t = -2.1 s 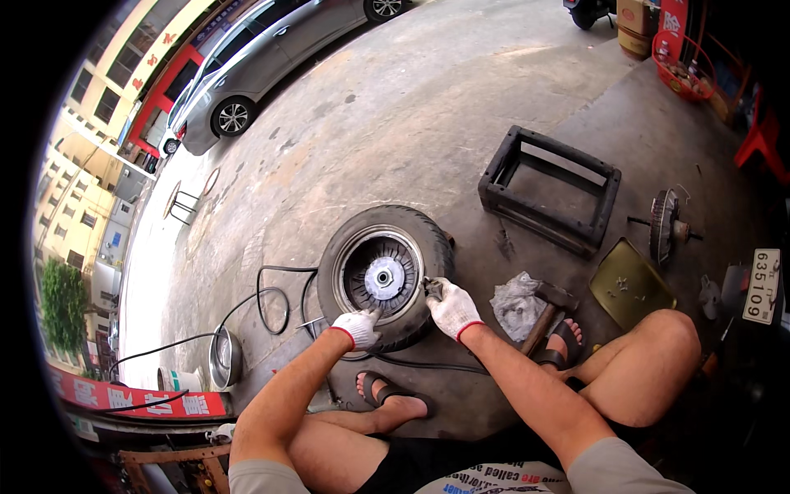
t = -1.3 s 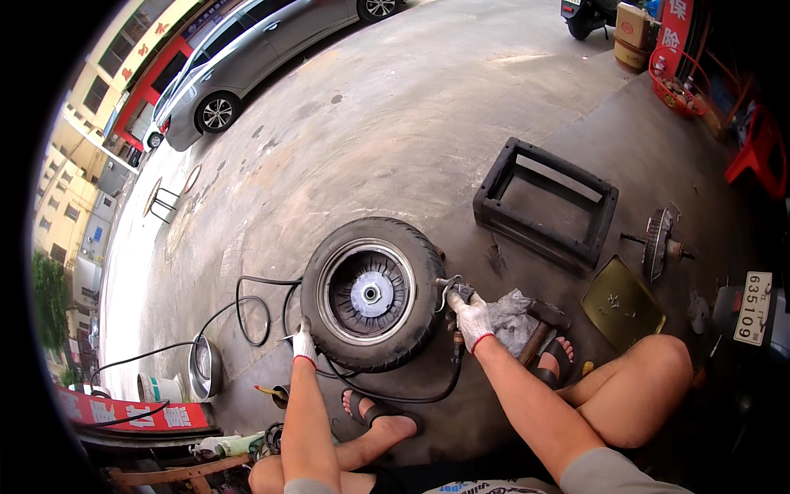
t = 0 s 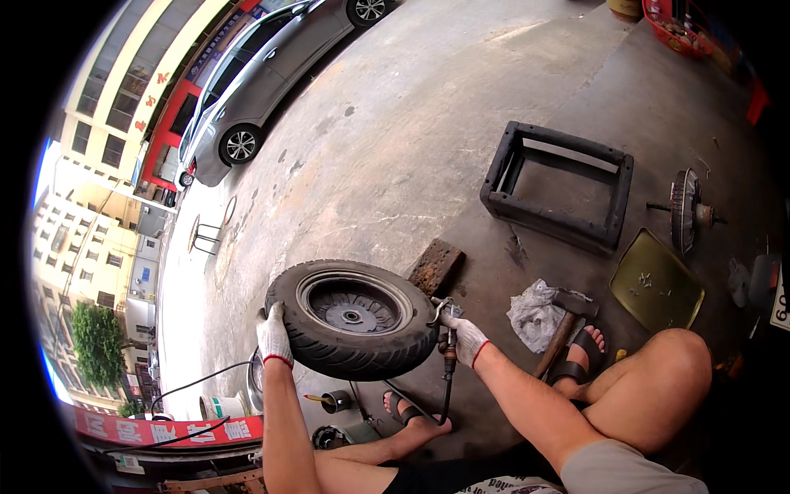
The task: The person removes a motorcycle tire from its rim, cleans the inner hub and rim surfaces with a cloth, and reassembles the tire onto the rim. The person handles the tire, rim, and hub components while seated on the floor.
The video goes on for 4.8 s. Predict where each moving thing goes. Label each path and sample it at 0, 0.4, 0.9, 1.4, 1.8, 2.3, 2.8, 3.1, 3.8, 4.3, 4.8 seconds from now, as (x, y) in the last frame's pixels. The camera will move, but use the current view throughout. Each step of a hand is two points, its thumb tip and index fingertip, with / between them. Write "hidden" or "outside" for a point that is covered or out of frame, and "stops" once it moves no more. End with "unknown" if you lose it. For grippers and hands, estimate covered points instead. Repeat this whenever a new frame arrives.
scooter wheel with black tire: (352, 317) (356, 310) (350, 303) (353, 301) (349, 304) (347, 306) (347, 310) (345, 310) stops
air blow gun with black hose: (447, 324) (451, 283) (411, 292) (391, 281) (356, 268) (357, 260) (461, 261) stops
left hand: (277, 302)/(269, 304) (289, 282)/(274, 283) (277, 263)/(276, 270) (280, 258)/(274, 267) (275, 264)/(276, 272) (277, 267)/(271, 279) (275, 280)/(271, 286) (273, 284)/(269, 291) stops
right hand: (438, 312)/(436, 323) (447, 270)/(439, 278) (407, 300)/(408, 294) (389, 294)/(390, 282) (357, 279)/(365, 270) (357, 271)/(368, 265) (466, 263)/(475, 256) (353, 277)/(350, 262) (325, 277)/(318, 266) (324, 273)/(318, 266) (310, 232)/(311, 235)

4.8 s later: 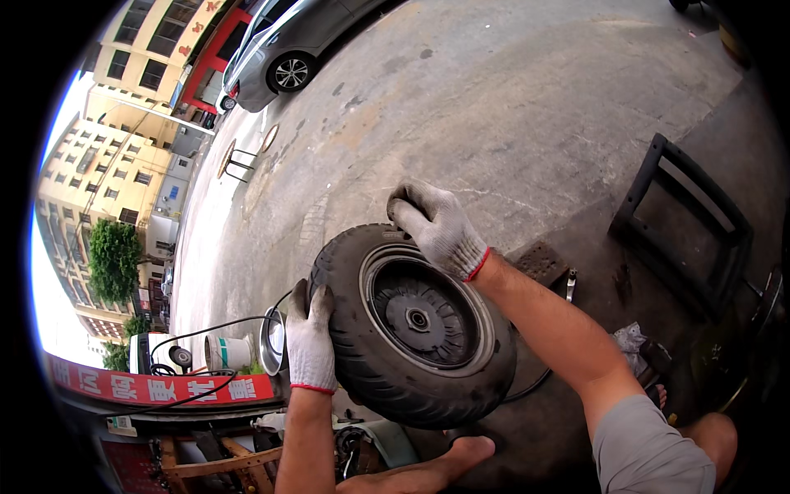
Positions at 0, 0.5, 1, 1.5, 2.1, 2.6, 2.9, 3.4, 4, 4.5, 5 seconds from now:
scooter wheel with black tire: (415, 325) (413, 315) (412, 320) (412, 320) (409, 326) (412, 322) (414, 323) (416, 322) (422, 317) (432, 317) (434, 310)
air blow gun with black hose: (570, 285) (570, 285) (570, 285) (570, 285) (570, 285) (570, 285) (570, 285) (570, 285) (570, 285) (573, 295) (628, 351)
left hand: (320, 287)/(310, 279) (308, 262)/(318, 263) (309, 275)/(309, 273) (310, 281)/(305, 277) (299, 286)/(308, 282) (303, 278)/(311, 273) (305, 281)/(310, 273) (307, 285)/(306, 274) (332, 261)/(314, 257) (338, 255)/(316, 250) (339, 248)/(320, 243)
right hand: (397, 209)/(395, 211) (463, 224)/(460, 220) (384, 263)/(383, 248) (390, 262)/(386, 253) (434, 250)/(420, 251) (381, 266)/(376, 267) (436, 209)/(427, 208) (387, 273)/(390, 252) (599, 268)/(603, 255) (560, 307)/(577, 295) (622, 303)/(602, 301)

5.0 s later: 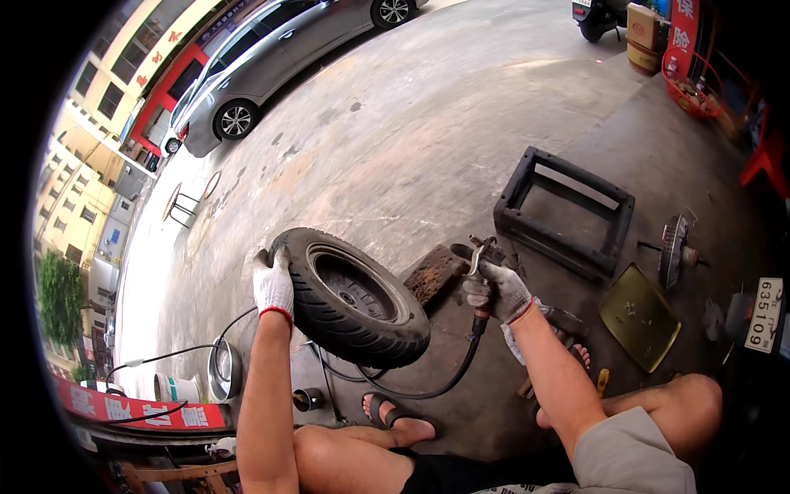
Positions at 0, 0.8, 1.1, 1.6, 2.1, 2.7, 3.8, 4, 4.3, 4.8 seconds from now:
air blow gun with black hose: (479, 272) (393, 295) (379, 297) (370, 293) (398, 296) (410, 306) (389, 310) (379, 285) (353, 279) (355, 267)
left hand: (280, 248)/(265, 251) (272, 253)/(259, 255) (275, 253)/(261, 253) (273, 260)/(259, 260) (268, 264)/(254, 264) (271, 260)/(256, 259) (269, 261)/(257, 262) (274, 259)/(260, 259) stops
right hand: (485, 260)/(469, 262) (386, 308)/(386, 296) (374, 308)/(375, 296) (364, 305)/(367, 293) (394, 306)/(400, 298) (407, 316)/(406, 309) (386, 321)/(385, 311) (367, 304)/(367, 295) (345, 289)/(345, 277) (350, 273)/(355, 263)

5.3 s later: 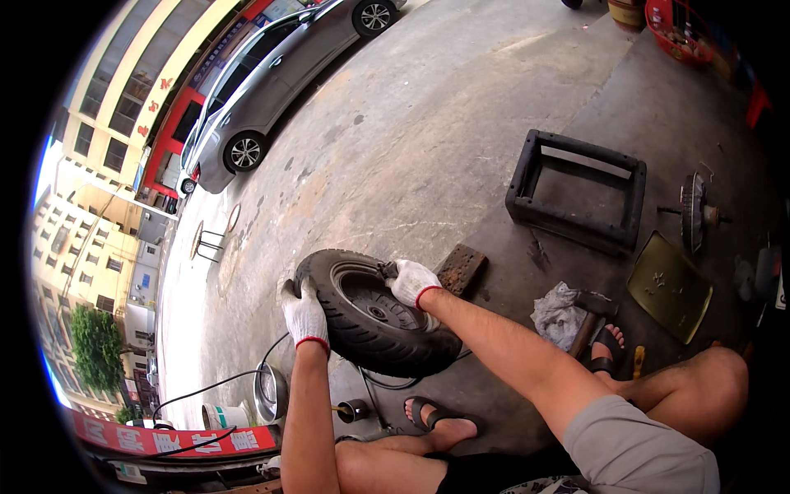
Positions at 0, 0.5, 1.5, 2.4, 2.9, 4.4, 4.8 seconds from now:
air blow gun with black hose: (389, 270) (415, 282) (407, 275) (424, 290) (454, 296) (453, 311) (413, 284)
right hand: (389, 279)/(395, 271) (414, 289)/(420, 282) (401, 295)/(402, 287) (421, 302)/(423, 295) (447, 310)/(446, 306) (447, 323)/(445, 315) (413, 293)/(419, 285)

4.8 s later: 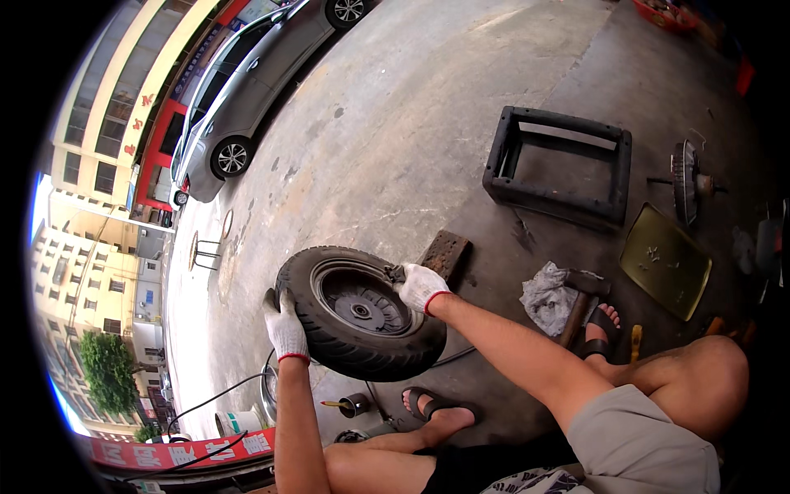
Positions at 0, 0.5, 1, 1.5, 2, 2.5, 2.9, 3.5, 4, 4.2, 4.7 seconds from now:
scooter wheel with black tire: (360, 312) (359, 312) (360, 315) (360, 312) (363, 305) (360, 308) (358, 309) (356, 317) (349, 320) (343, 325) (336, 322)
air blow gun with black hose: (396, 274) (371, 280) (414, 291) (379, 272) (373, 248) (398, 280) (438, 277) (484, 278) stops
white cleaning rag: (547, 298) (547, 298) (547, 298) (547, 298) (547, 298) (547, 298) (547, 298) (547, 298) (540, 307) (534, 294) (411, 273)
right hand: (396, 284)/(403, 275) (369, 299)/(367, 291) (415, 305)/(415, 295) (375, 293)/(378, 281) (365, 273)/(368, 265) (402, 283)/(404, 275) (433, 287)/(431, 283) (520, 273)/(518, 266) (551, 303)/(552, 306) (558, 283)/(557, 279) (440, 227)/(443, 219)

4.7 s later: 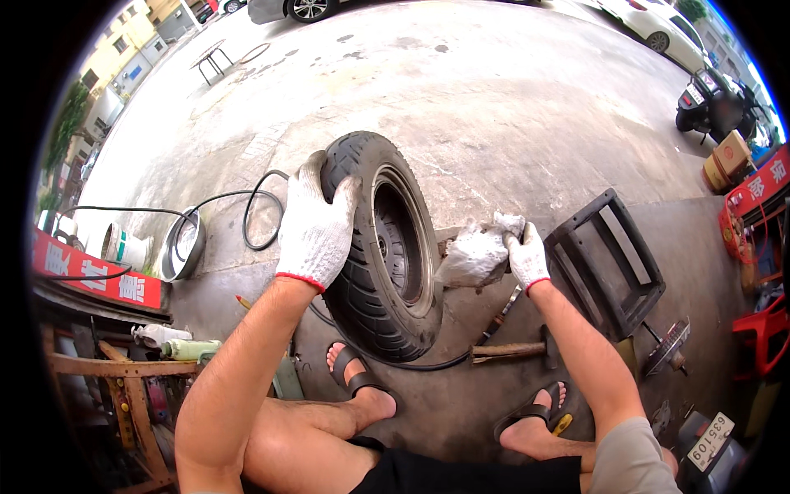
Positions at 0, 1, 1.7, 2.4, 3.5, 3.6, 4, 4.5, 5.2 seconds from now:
scooter wheel with black tire: (379, 247) (377, 241) (380, 240) (393, 238) (396, 237) (388, 239) (407, 235) (399, 234) (395, 238)
white cleaning rag: (479, 253) (490, 241) (408, 254) (405, 210) (448, 282) (480, 252) (414, 210) (470, 202) (441, 256)
left hand: (353, 180)/(322, 156) (351, 177)/(323, 151) (356, 177)/(326, 149) (372, 175)/(343, 146) (367, 178)/(341, 145) (365, 178)/(337, 145) (383, 180)/(356, 143) (371, 178)/(345, 144) (353, 182)/(332, 149)
right hand: (511, 230)/(516, 225) (488, 242)/(494, 235) (418, 271)/(412, 259) (414, 239)/(409, 226) (462, 284)/(461, 281) (484, 263)/(484, 260) (415, 236)/(407, 223) (458, 234)/(458, 224) (442, 271)/(436, 265)

